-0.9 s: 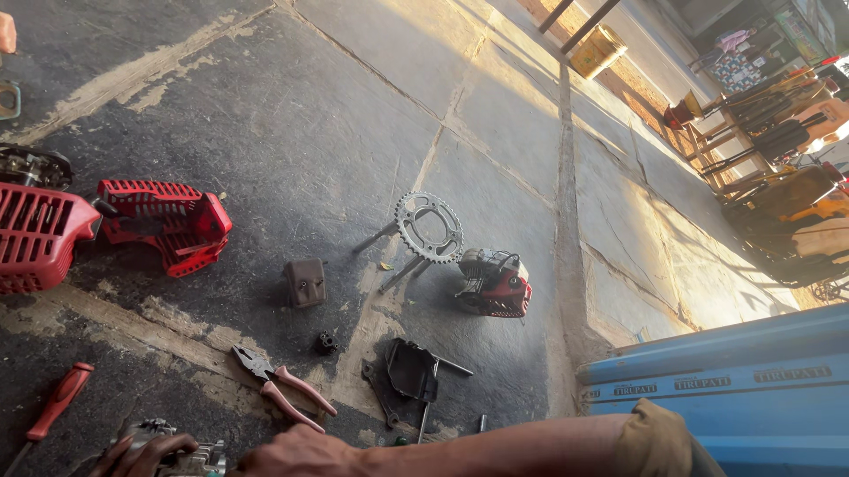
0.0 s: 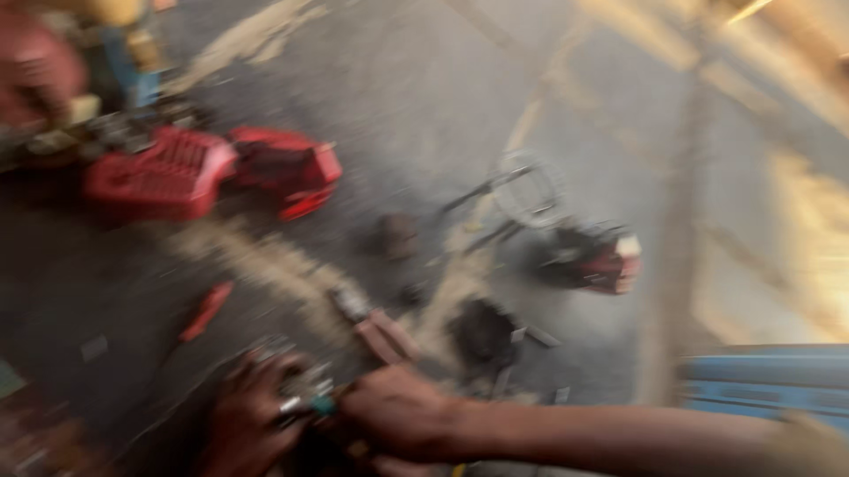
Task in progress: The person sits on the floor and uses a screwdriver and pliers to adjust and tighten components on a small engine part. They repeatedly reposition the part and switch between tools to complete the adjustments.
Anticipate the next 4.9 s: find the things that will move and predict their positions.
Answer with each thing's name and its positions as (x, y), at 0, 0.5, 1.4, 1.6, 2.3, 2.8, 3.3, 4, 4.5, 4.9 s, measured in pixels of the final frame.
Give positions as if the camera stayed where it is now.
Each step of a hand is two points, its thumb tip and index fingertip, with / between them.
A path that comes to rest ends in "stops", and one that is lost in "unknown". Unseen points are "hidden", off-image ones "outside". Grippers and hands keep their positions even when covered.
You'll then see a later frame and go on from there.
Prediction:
small grey metal engine block: (289, 387) (283, 372) (275, 377) (275, 376) (272, 375) (272, 380) (272, 380) (271, 380) (269, 381) (261, 387)
teal T-handle screwdriver: (322, 404) (320, 396) (319, 397) (309, 403) (324, 415) (315, 423) (302, 422) (325, 410) (314, 402) (322, 420)
left hand: (311, 400)/(300, 360) (308, 402)/(313, 402) (312, 408)/(308, 415) (313, 406)/(310, 411) (312, 406)/(309, 408) (309, 404)/(306, 412) (309, 404)/(306, 412) (308, 404)/(304, 414) (305, 404)/(304, 411) (310, 411)/(301, 404)
right hand: (372, 438)/(362, 424) (338, 428)/(348, 413) (358, 430)/(333, 412) (363, 432)/(315, 424) (371, 413)/(343, 396) (340, 429)/(323, 398) (300, 426)/(300, 400) (343, 395)/(356, 395) (336, 429)/(355, 412) (312, 402)/(336, 436)

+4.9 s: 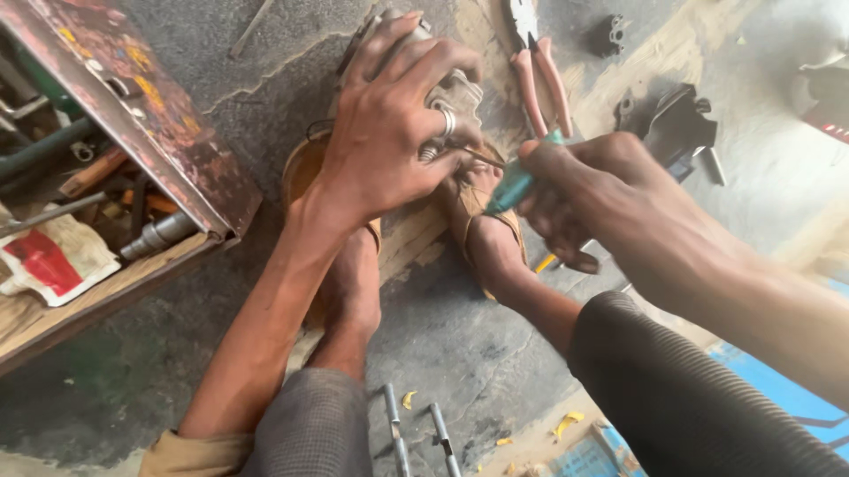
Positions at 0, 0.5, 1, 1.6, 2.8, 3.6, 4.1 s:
small grey metal engine block: (427, 86) (429, 87) (445, 80) (461, 67) (477, 70) (496, 45) (457, 59)
teal T-handle screwdriver: (520, 175) (648, 199) (620, 223) (609, 220) stops
left hand: (475, 153)/(472, 138) (471, 159)/(465, 65) (491, 154)/(466, 25) (354, 127)/(398, 31) (437, 153)/outside (512, 79)/outside (455, 83)/(404, 21)
right hand: (525, 142)/(523, 205) (651, 209)/(661, 197) (629, 227)/(631, 221) (548, 207)/(551, 187) (500, 175)/(556, 94) (512, 105)/(533, 50) (508, 94)/(509, 57)

